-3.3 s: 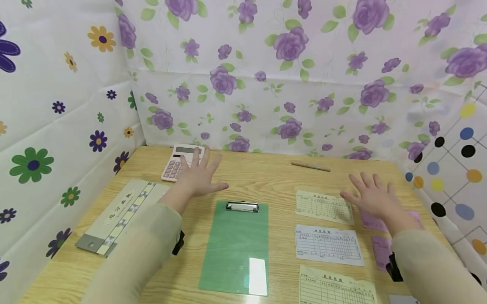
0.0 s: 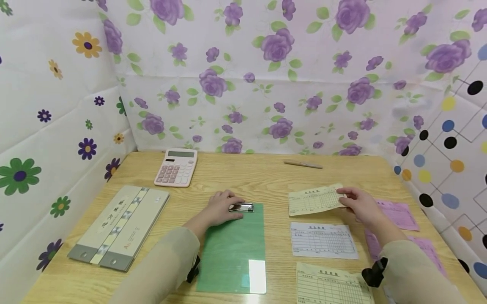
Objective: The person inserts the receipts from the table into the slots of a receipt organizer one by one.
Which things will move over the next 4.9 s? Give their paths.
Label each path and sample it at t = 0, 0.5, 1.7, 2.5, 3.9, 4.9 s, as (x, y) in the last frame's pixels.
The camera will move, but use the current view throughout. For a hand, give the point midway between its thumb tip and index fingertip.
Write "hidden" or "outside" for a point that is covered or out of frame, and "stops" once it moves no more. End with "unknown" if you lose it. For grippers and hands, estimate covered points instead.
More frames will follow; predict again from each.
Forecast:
green clipboard: (233, 247) (234, 246) (240, 250) stops
yellow receipt: (317, 200) (303, 201) (247, 230) (230, 232) (227, 225) (232, 224)
left hand: (242, 207) (240, 205) (229, 207) (227, 209) stops
right hand: (332, 191) (319, 192) (262, 211) (246, 217) (242, 210) (305, 219)

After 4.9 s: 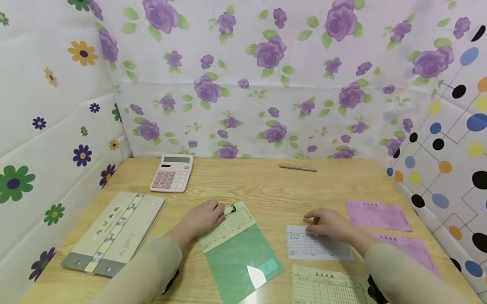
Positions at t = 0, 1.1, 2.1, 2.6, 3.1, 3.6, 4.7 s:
white receipt: (318, 243) (316, 238) (314, 233) (313, 234) (305, 229) (283, 223) (228, 236)
right hand: (300, 221) (328, 235) (331, 225) (327, 224) (318, 216) (298, 207) (244, 217)

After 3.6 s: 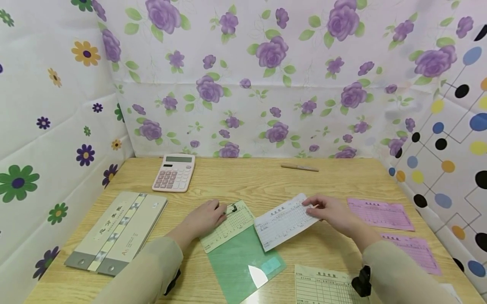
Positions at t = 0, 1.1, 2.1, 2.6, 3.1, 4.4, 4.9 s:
white receipt: (286, 222) (231, 235) (226, 230) (225, 229) (228, 228) stops
right hand: (300, 206) (246, 216) (238, 215) (235, 213) (243, 216) (307, 248) (312, 252)

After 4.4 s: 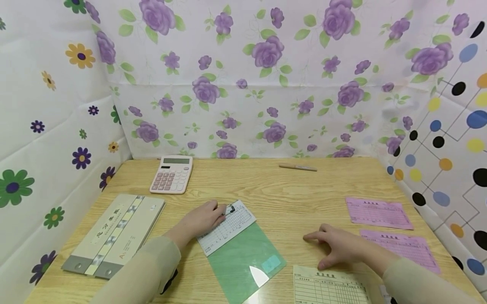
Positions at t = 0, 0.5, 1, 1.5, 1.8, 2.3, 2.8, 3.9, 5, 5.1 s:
yellow receipt: (330, 287) (330, 286) (326, 264) (325, 260) (325, 259) (319, 250) (319, 245) (318, 241) (312, 226) (311, 222)
right hand: (305, 248) (311, 252) (308, 235) (319, 241) (327, 248) (329, 244) (333, 245) (330, 237) (328, 214) (327, 209)

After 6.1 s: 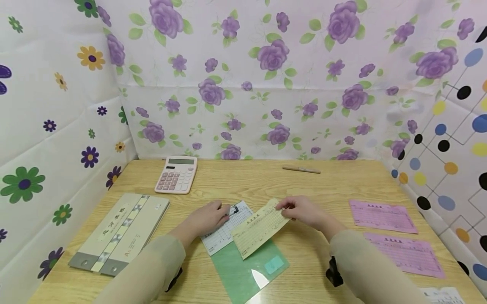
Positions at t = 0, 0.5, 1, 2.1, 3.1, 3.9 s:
yellow receipt: (260, 229) (239, 233) (231, 234) (226, 230) (231, 228) (231, 228)
right hand: (275, 209) (256, 213) (245, 216) (237, 213) (261, 210) (319, 194)

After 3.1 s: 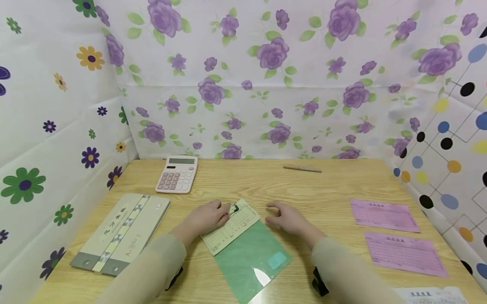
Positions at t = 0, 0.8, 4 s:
right hand: (262, 210) (320, 193) unknown

